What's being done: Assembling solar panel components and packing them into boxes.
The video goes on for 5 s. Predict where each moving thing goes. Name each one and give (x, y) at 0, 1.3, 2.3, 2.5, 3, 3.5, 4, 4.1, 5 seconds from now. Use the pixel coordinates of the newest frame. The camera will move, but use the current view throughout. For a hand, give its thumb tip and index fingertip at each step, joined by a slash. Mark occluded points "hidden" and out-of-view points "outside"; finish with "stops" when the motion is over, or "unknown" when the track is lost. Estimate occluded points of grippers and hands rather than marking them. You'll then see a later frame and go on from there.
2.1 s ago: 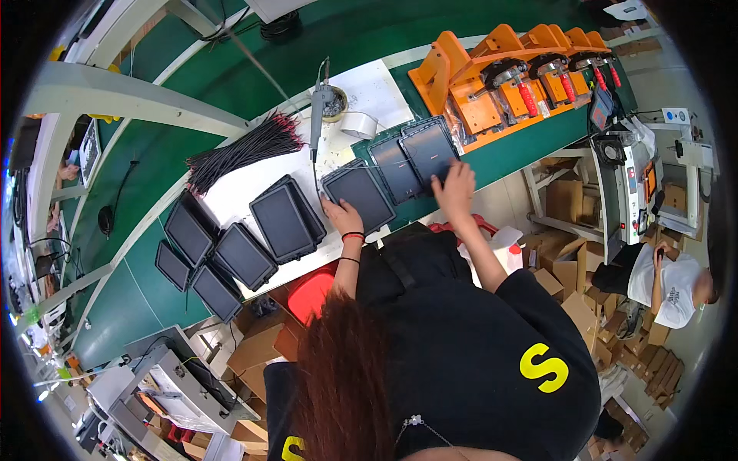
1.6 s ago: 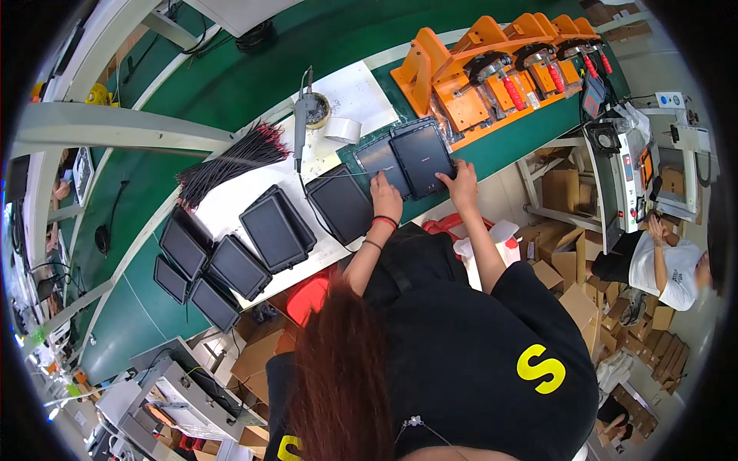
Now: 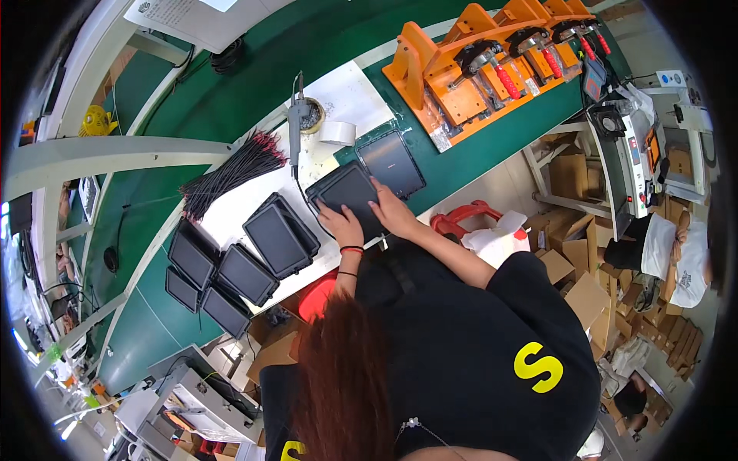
black solar panel: (351, 205) (358, 217) (361, 235) (394, 238) (264, 253) (284, 237) (286, 245) (283, 252) (305, 269)
small stack of black solar panels: (348, 203) (352, 206) (358, 229) (390, 234) (260, 257) (281, 239) (279, 240) (272, 240) (292, 260)
stack of black solar panels: (280, 235) (280, 235) (280, 235) (280, 235) (280, 235) (280, 235) (269, 228) (264, 229) (284, 245)
left hand: (345, 206)/(317, 198) (366, 228)/(313, 202) (370, 238)/(333, 213) (393, 245)/(357, 221) (248, 246)/(253, 241) (268, 232)/(268, 229) (277, 242)/(267, 233) (287, 251)/(255, 234) (269, 264)/(256, 244)
right hand: (373, 202)/(377, 177) (374, 219)/(379, 179) (372, 234)/(366, 208) (398, 248)/(400, 215) (261, 253)/(277, 219) (285, 233)/(313, 200) (290, 246)/(300, 206) (295, 252)/(293, 199) (319, 248)/(288, 201)

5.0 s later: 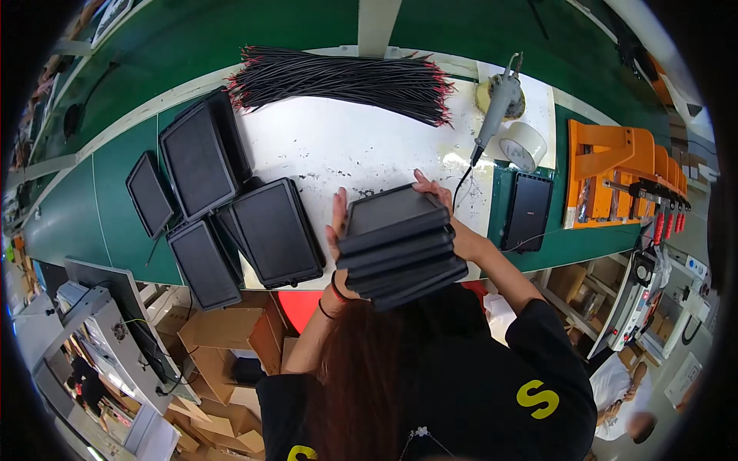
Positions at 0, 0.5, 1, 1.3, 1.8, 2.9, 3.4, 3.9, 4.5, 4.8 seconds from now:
black solar panel: (415, 288) (440, 278) (449, 299) (447, 303) (439, 296) (424, 298) (427, 303) (444, 280) (419, 211) (392, 258)
small stack of black solar panels: (406, 267) (430, 257) (439, 275) (439, 278) (432, 273) (416, 274) (421, 277) (437, 259) (413, 204) (382, 255)
stack of black solar panels: (398, 236) (415, 227) (417, 241) (420, 244) (414, 241) (401, 241) (411, 241) (423, 232) (401, 214) (356, 309)
left hand: (335, 242)/(318, 197) (356, 258)/(338, 206) (364, 283)/(350, 218) (378, 298)/(368, 229) (357, 320)/(337, 225) (346, 251)/(334, 189) (353, 255)/(363, 208) (374, 251)/(349, 193) (390, 214)/(343, 197) (362, 289)/(323, 266)
right hand: (416, 257)/(431, 176) (444, 220)/(437, 184) (451, 202)/(429, 188) (477, 193)/(433, 177) (467, 183)/(427, 196) (427, 261)/(435, 185) (435, 227)/(426, 202) (456, 198)/(425, 188) (428, 192)/(417, 193) (392, 246)/(383, 234)

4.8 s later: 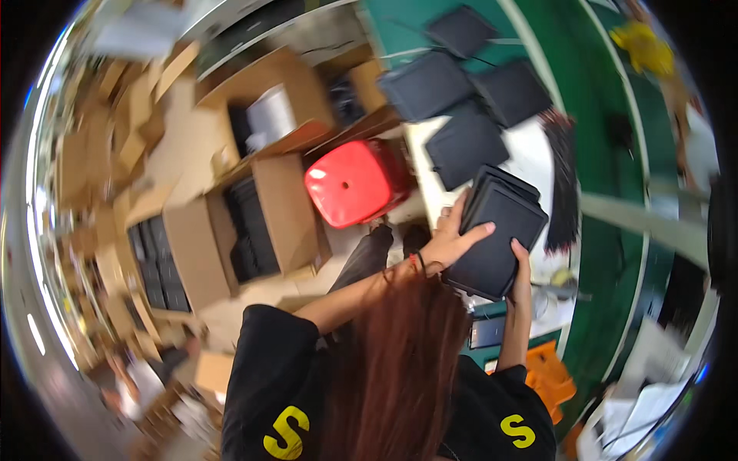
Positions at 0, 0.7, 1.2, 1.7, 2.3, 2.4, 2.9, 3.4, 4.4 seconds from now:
black solar panel: (496, 242) (257, 243) (234, 225) (246, 230) hidden hidden hidden hidden hidden
small stack of black solar panels: (496, 235) (257, 243) (235, 224) (248, 230) (255, 229) (254, 229) (249, 223) stops
stack of black solar panels: (496, 230) (257, 243) (236, 224) (248, 230) (256, 230) (255, 231) (249, 226) stops
left hand: (487, 229)/(461, 192) (243, 250)/(258, 240) (223, 234)/(233, 224) (226, 239)/(238, 233) (233, 231)/(253, 255) (235, 228)/(250, 254) (246, 222)/(234, 237) (247, 223)/(232, 225) (239, 224)/(234, 219)
right hand: (511, 240)/(497, 231) (242, 235)/(260, 239) (221, 221)/(234, 224) (229, 228)/(239, 230) (238, 233)/(245, 227) (239, 231)/(242, 226) (237, 221)/(239, 218) (240, 220)/(243, 215) (247, 214)/(253, 213)

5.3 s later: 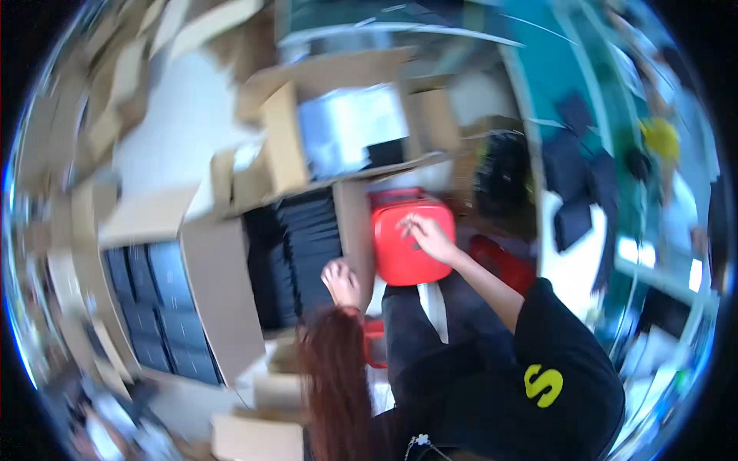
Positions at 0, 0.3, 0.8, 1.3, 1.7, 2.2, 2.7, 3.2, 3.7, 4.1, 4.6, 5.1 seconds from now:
stack of black solar panels: (573, 222) (573, 222) (555, 216) (583, 247) (590, 268) (588, 265) (585, 260) (605, 144) (564, 101) (599, 97) (596, 244) (580, 249)
black solar panel: (574, 113) (574, 113) (574, 113) (574, 113) (574, 113) (574, 113) (574, 113) (574, 113) (551, 105) (595, 87) (571, 237) (557, 243)
left hand: (350, 273)/(347, 264) (495, 253)/(494, 253) (552, 207)/(532, 178) (567, 250)/(573, 224) (569, 270)/(588, 225) (570, 274)/(581, 229) (578, 258)/(573, 238) (608, 128)/(588, 116) (568, 91)/(544, 73) (592, 87)/(584, 75) (575, 254)/(585, 213) (564, 241)/(570, 201)
right hand: (407, 223)/(398, 226) (551, 264)/(544, 258) (564, 218)/(552, 224) (570, 256)/(579, 249) (563, 280)/(585, 261) (564, 275)/(580, 263) (568, 267)/(574, 258) (617, 147)/(600, 143) (570, 96)/(573, 124) (600, 104)/(605, 108) (568, 258)/(593, 245) (555, 260)/(580, 239)

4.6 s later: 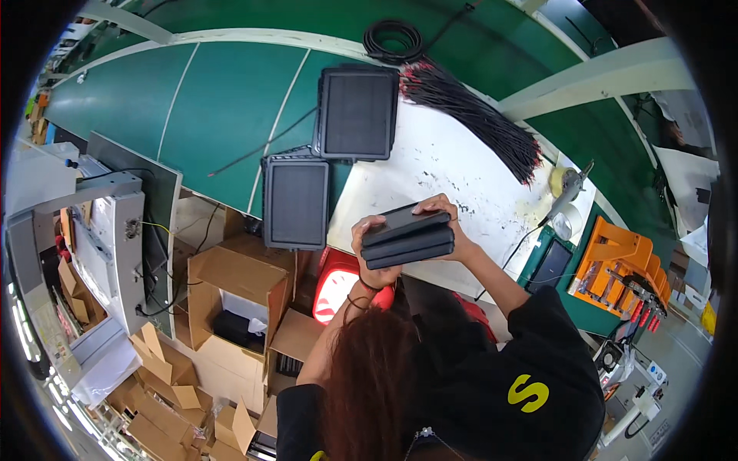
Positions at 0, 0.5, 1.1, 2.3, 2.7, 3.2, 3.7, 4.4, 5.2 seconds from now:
stack of black solar panels: (407, 239) (409, 246) (397, 230) (312, 363) (314, 363) (307, 364) (309, 364) hidden hidden
black solar panel: (402, 222) (405, 231) (384, 200) (316, 360) (320, 362) (315, 364) (317, 365) hidden hidden
stack of black solar panels: (296, 202) (296, 202) (296, 202) (296, 202) (296, 202) (296, 202) (296, 202) (296, 202) (293, 221)
left hand: (408, 257)/(363, 217) (393, 245)/(351, 209) (398, 260)/(357, 235) (306, 377)/(316, 374) (296, 373)/(315, 384) (298, 375)/(293, 380) (295, 376)/(292, 376) (304, 348)/(297, 342) (285, 215)/(271, 214)
right hand: (414, 257)/(427, 206) (418, 252)/(420, 200) (410, 258)/(403, 218) (295, 380)/(294, 375) (302, 371)/(301, 369) (294, 364)/(294, 359) (298, 362)/(295, 357) (333, 309)/(325, 306) (299, 220)/(329, 198)

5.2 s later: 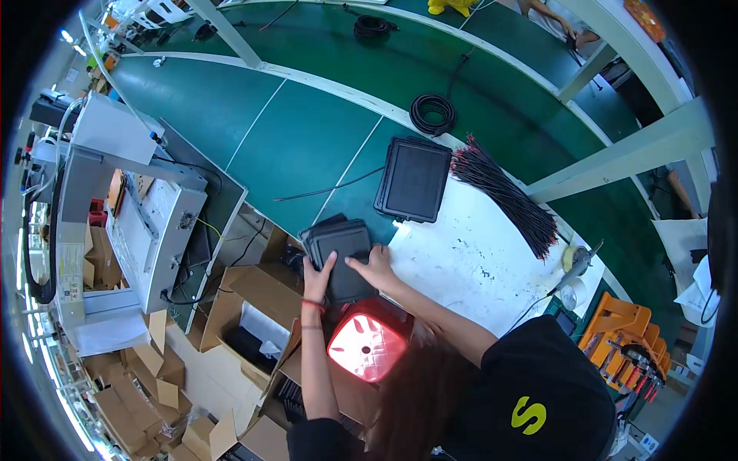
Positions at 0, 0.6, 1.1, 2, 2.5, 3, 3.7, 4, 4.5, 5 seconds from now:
stack of black solar panels: (341, 258) (430, 274) (430, 267) (412, 268) (310, 415) (288, 411) (285, 405) (273, 407) stops
left hand: (335, 252)/(320, 249) (432, 296)/(386, 256) (438, 308)/(387, 253) (423, 277)/(394, 270) (315, 413)/(327, 400) (285, 416)/(296, 404) (287, 411)/(293, 402) (282, 412)/(286, 408) (286, 409)/(286, 409) (337, 430)/(341, 443)
right hand: (345, 259)/(373, 247) (434, 294)/(444, 246) (437, 279)/(437, 229) (433, 290)/(424, 261) (315, 410)/(314, 387) (278, 405)/(287, 393) (275, 389)/(282, 377) (281, 405)/(276, 394) (288, 411)/(277, 396) (283, 406)/(275, 390)

